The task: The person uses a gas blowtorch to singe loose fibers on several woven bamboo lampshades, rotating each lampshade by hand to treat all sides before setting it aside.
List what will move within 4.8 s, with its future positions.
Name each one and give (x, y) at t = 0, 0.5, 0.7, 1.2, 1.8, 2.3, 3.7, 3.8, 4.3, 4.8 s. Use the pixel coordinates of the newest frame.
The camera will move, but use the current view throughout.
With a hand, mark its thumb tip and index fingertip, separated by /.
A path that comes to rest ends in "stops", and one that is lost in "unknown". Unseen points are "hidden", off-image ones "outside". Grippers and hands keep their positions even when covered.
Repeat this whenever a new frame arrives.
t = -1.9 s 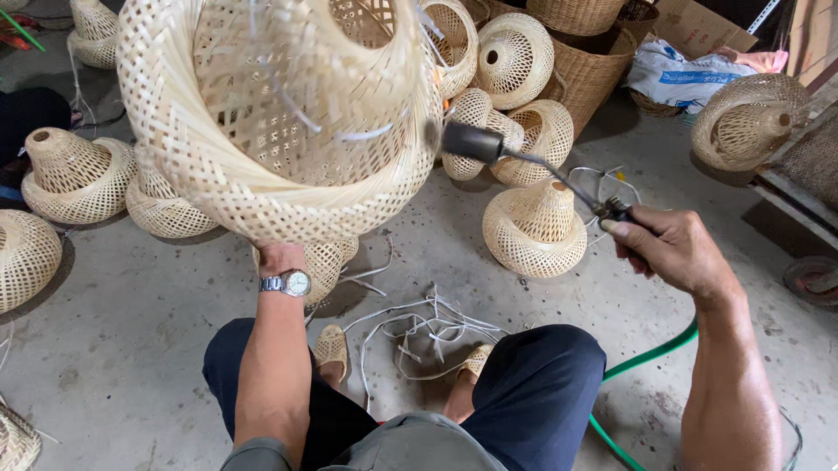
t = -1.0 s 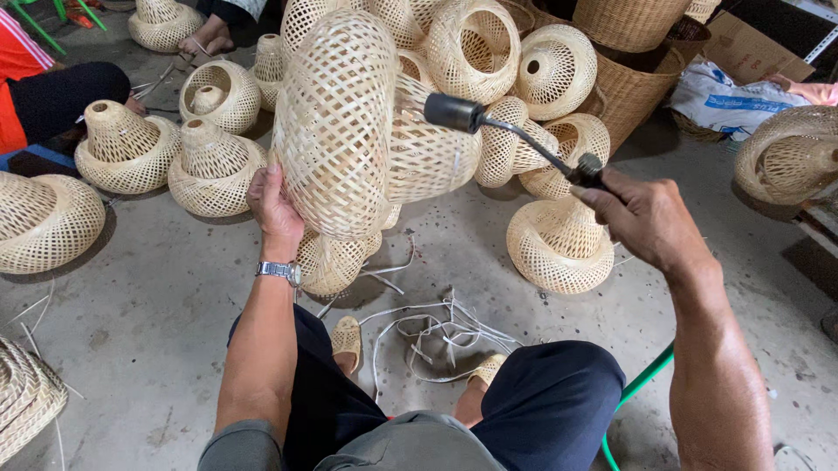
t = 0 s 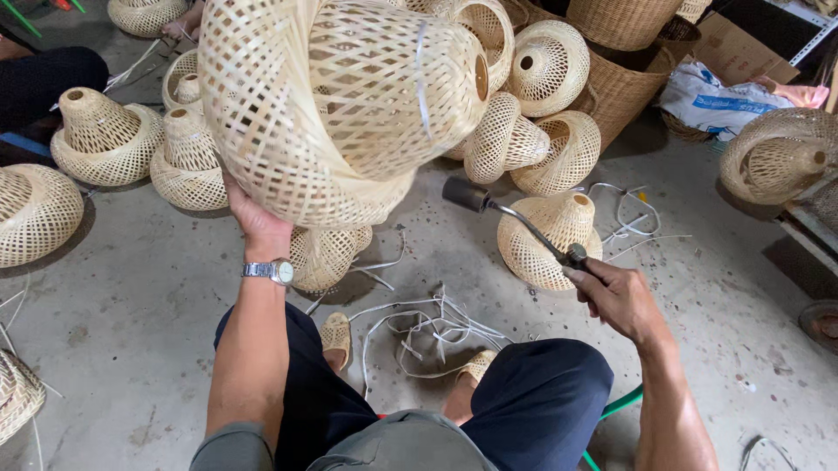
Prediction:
gas blowtorch with green hose: (530, 228) (540, 159) (565, 153) (587, 152) (553, 165) (530, 171) (539, 153) (537, 186) (494, 228) (511, 191)
woven bamboo lampshade: (334, 98) (331, 118) (332, 126) (325, 112) (320, 104) (338, 118) (365, 183) (361, 164) (346, 125) (346, 158)
left hand: (222, 167)/(247, 137) (219, 157)/(226, 164) (207, 162)/(223, 154) (209, 170)/(237, 143) (212, 168)/(233, 139) (229, 158)/(247, 147) (244, 181)/(267, 172) (241, 180)/(267, 167) (271, 159)/(280, 153) (376, 229)/(354, 210)
right hand: (571, 271)/(573, 287) (591, 212)/(592, 205) (615, 198)/(617, 207) (632, 209)/(635, 233) (583, 218)/(582, 229) (577, 213)/(574, 214) (574, 190)/(577, 214) (566, 215)/(568, 239) (543, 268)/(544, 279) (552, 223)/(559, 228)

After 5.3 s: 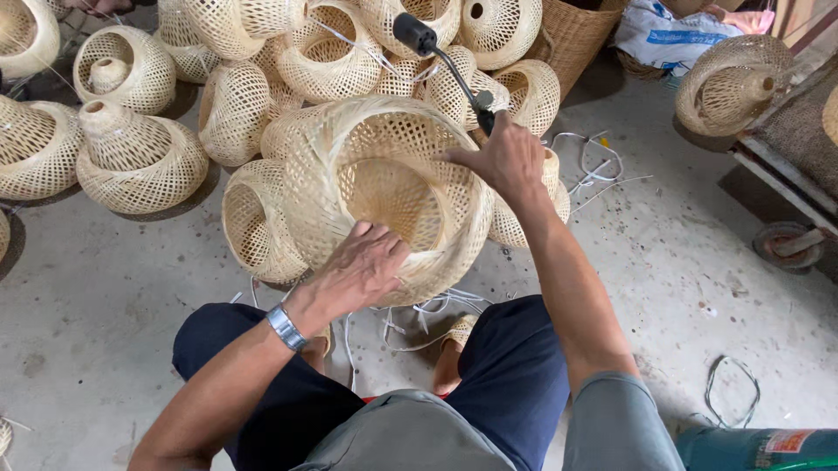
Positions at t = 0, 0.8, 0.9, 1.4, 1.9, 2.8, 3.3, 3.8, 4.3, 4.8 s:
gas blowtorch with green hose: (461, 82) (431, 101) (429, 102) (432, 214) (384, 186) (405, 162) (393, 131) (416, 159) (406, 155) (398, 129)
woven bamboo lampshade: (386, 199) (429, 236) (434, 244) (383, 215) (368, 197) (335, 178) (324, 148) (332, 141) (338, 142) (339, 140)
left hand: (399, 285)/(400, 257) (379, 225)/(340, 154) (377, 226)/(340, 171) (329, 235)/(315, 246) (333, 236)/(320, 244) (337, 221)/(298, 253) (343, 217)/(273, 236) (344, 216)/(257, 222) (336, 216)/(270, 221) (334, 219)/(286, 220)
right hand: (446, 159)/(503, 133) (467, 171)/(491, 133) (460, 172)/(488, 136) (468, 240)/(477, 223) (423, 219)/(431, 200) (439, 199)/(441, 174) (439, 164)/(446, 155) (452, 174)/(469, 168) (440, 192)/(459, 179) (430, 172)/(446, 151)

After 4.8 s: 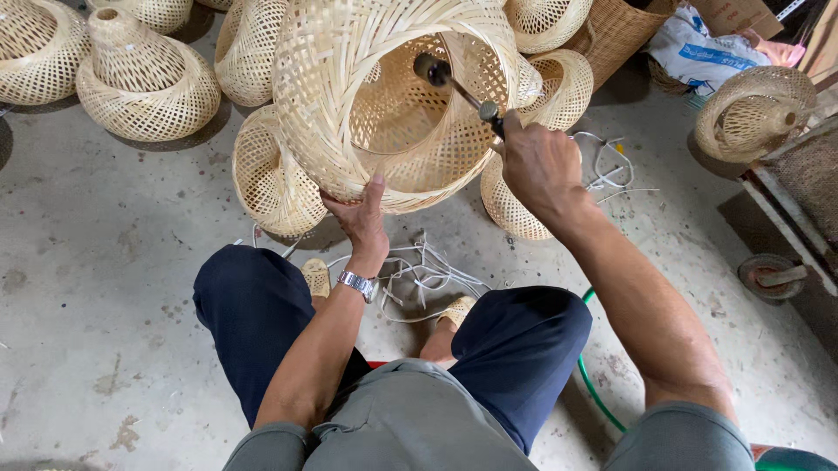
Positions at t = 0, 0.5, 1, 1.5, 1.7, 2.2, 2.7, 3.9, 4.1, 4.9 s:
gas blowtorch with green hose: (469, 98) (457, 122) (441, 114) (450, 97) (465, 116) (442, 124) (493, 97) (482, 95) (463, 84) (479, 148)
woven bamboo lampshade: (395, 98) (421, 100) (424, 97) (429, 93) (424, 91) (425, 82) (412, 81) (420, 76) (427, 73) (406, 64)
left hand: (379, 180)/(322, 174) (391, 187)/(347, 178) (397, 187)/(335, 173) (395, 184)/(341, 174) (393, 180)/(338, 174) (387, 168)/(339, 163) (384, 165)/(313, 158) (384, 165)/(320, 152) (392, 168)/(325, 149) (371, 153)/(304, 143)
right hand: (494, 149)/(513, 130) (484, 152)/(500, 143) (463, 154)/(477, 140) (468, 149)/(486, 134) (481, 152)/(500, 140) (475, 162)/(493, 150) (518, 149)/(538, 128) (503, 148)/(519, 121) (487, 133)/(506, 115) (506, 178)/(521, 166)

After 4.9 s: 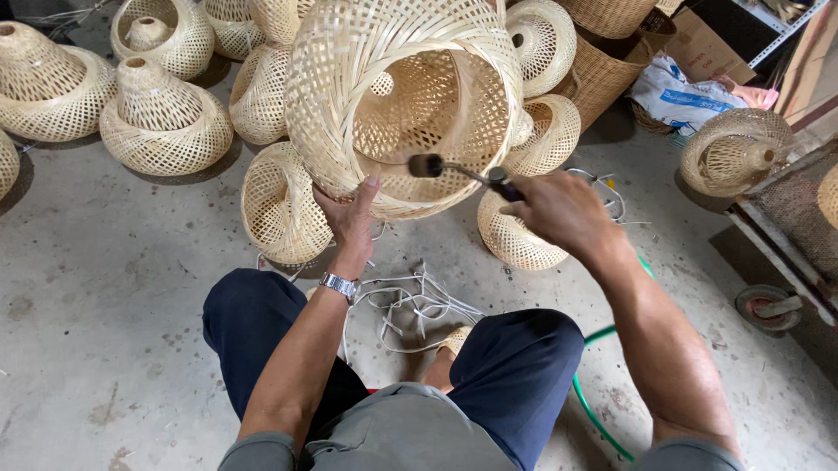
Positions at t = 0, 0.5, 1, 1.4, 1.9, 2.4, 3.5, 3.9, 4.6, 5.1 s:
gas blowtorch with green hose: (474, 175) (439, 112) (464, 201) (469, 130) (471, 138) (487, 195) (526, 146) (543, 201) (573, 201) (588, 143)
woven bamboo lampshade: (406, 102) (434, 118) (402, 120) (387, 145) (407, 169) (410, 139) (368, 134) (348, 110) (356, 122) (396, 186)
left hand: (374, 181)/(312, 173) (379, 192)/(341, 188) (360, 203)/(312, 185) (368, 205)/(315, 206) (380, 209)/(358, 224) (381, 204)/(312, 198) (352, 200)/(325, 215) (308, 175)/(310, 173) (278, 126)/(247, 106) (349, 144)/(316, 100)
right hand: (500, 202)/(514, 191) (469, 161)/(480, 136) (499, 217)/(513, 211) (507, 174)/(514, 148) (514, 172)/(511, 146) (522, 205)/(536, 208) (556, 219)/(572, 199) (573, 263)/(571, 274) (609, 257)/(602, 267) (600, 212)/(606, 220)

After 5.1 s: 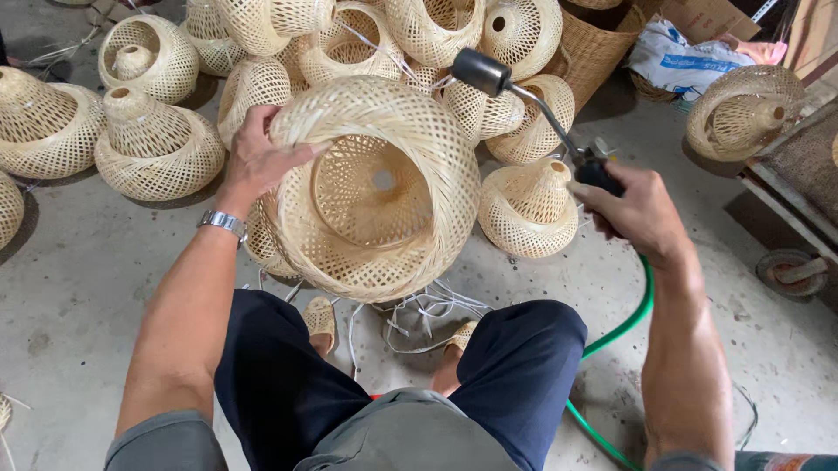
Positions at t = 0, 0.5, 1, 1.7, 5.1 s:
gas blowtorch with green hose: (553, 122) (538, 98) (553, 137) (549, 202) hidden
woven bamboo lampshade: (371, 187) (382, 232) (408, 213) (364, 166) hidden
left hand: (317, 151)/(280, 111) (395, 176)/(398, 169) (405, 178)/(390, 166) (373, 171)/(384, 187) outside
right hand: (571, 191)/(581, 199) (537, 165)/(558, 178) (552, 204)/(570, 221) (588, 236)/(593, 269) unknown

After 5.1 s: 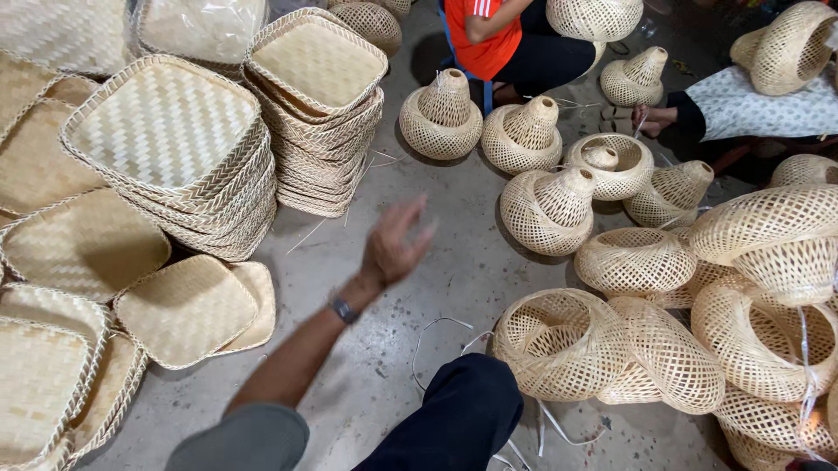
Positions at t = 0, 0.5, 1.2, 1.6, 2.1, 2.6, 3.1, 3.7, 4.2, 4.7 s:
woven bamboo lampshade: (560, 343) (560, 343) (560, 343) (581, 330) (566, 324) (727, 324) (741, 463) (675, 402) (704, 358) (755, 333)
left hand: (428, 229)/(417, 199) (456, 325)/(452, 306) (553, 392)/(565, 369) (573, 358)/(551, 317) (589, 370)/(576, 327) (619, 378)/(644, 354) (643, 325)/(667, 340) (576, 306)/(605, 329) (577, 303)/(613, 319) (605, 284)/(650, 292)

